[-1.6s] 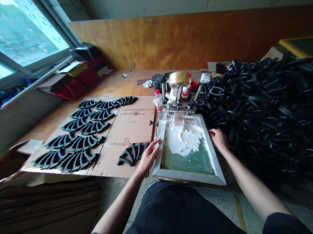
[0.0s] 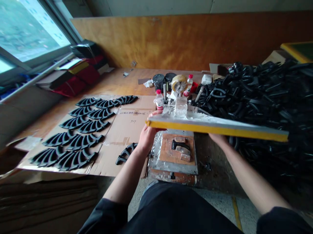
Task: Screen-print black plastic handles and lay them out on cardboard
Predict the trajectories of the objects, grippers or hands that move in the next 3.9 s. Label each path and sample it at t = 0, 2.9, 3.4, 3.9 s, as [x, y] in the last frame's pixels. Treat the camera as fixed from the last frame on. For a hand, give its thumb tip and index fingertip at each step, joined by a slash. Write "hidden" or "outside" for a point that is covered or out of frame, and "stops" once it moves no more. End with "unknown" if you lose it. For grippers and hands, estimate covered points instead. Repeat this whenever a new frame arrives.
aluminium screen-printing frame with yellow edge: [201, 125] [207, 127] [207, 127] [189, 146]
bunch of nested black handles: [130, 151] [121, 107] [123, 109] [123, 109]
left hand: [153, 116]/[160, 115] [131, 114]/[128, 109] [147, 114]/[148, 112] [160, 139]/[163, 138]

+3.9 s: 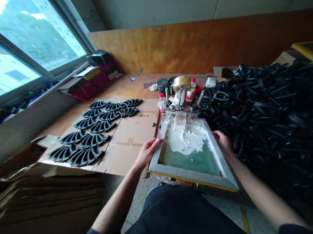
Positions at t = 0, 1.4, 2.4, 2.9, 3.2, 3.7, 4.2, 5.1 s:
aluminium screen-printing frame with yellow edge: [188, 148] [191, 139] [197, 118] [197, 118] [198, 125] [184, 148] [183, 148] [198, 119]
small ink-covered squeegee: [180, 122] [180, 122] [180, 122] [180, 122] [180, 122] [175, 127] [175, 148] [180, 106]
black plastic handle: hidden hidden hidden [185, 145] [178, 147] hidden hidden [179, 146]
left hand: [159, 140]/[163, 139] [150, 128]/[160, 130] unknown
right hand: [208, 133]/[205, 128] [208, 112]/[207, 112] [230, 143]/[233, 143] [197, 148]/[189, 143] [186, 149]/[180, 146] [180, 132]/[180, 124] [184, 150]/[181, 152] [191, 142]/[194, 142]

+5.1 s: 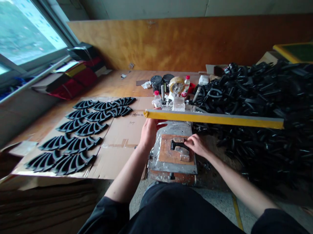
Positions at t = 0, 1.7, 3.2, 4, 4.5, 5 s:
aluminium screen-printing frame with yellow edge: [201, 117] [185, 146] [201, 121] [198, 115] [198, 115] [190, 145]
black plastic handle: [179, 145] [134, 154] stops
black plastic handle: hidden hidden [178, 146] [145, 157] [131, 161] [128, 157]
black plastic handle: hidden hidden hidden [223, 147] [176, 146] hidden
left hand: [153, 115]/[160, 114] [159, 143]/[160, 139] [153, 116]/[159, 113] unknown

